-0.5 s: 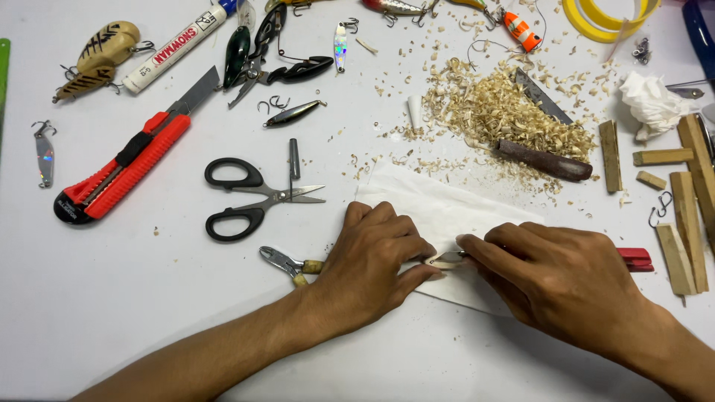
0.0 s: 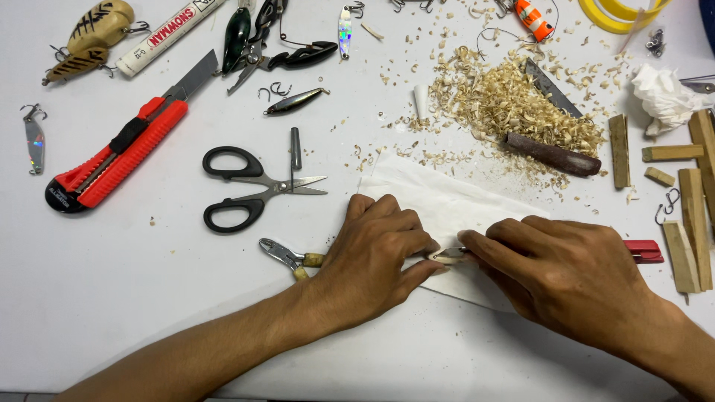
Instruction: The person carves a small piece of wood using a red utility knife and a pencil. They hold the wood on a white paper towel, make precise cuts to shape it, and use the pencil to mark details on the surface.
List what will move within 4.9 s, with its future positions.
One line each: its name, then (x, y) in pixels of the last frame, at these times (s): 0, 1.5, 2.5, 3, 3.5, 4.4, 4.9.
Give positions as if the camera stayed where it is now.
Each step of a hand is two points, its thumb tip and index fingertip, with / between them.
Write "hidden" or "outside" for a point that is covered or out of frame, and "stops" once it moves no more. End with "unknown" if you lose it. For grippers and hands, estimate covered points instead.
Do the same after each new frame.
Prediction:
small carved wooden lure body: (444, 258) (438, 261) (464, 247) (447, 255) (435, 226) (447, 259) (450, 255)
slim red carving utility knife: (639, 251) (661, 234) (514, 272) (518, 250) (504, 242) (489, 249) (481, 250)
left hand: (444, 269)/(434, 254) (443, 268)/(434, 256) (462, 256)/(467, 228) (448, 237)/(469, 220) (442, 221)/(461, 212) (477, 280)/(492, 229) (469, 272)/(489, 229)
right hand: (486, 259)/(468, 238) (501, 248)/(475, 231) (469, 281)/(474, 265) (505, 266)/(505, 256) (445, 289)/(492, 251) (498, 269)/(471, 257) (487, 272)/(466, 247)

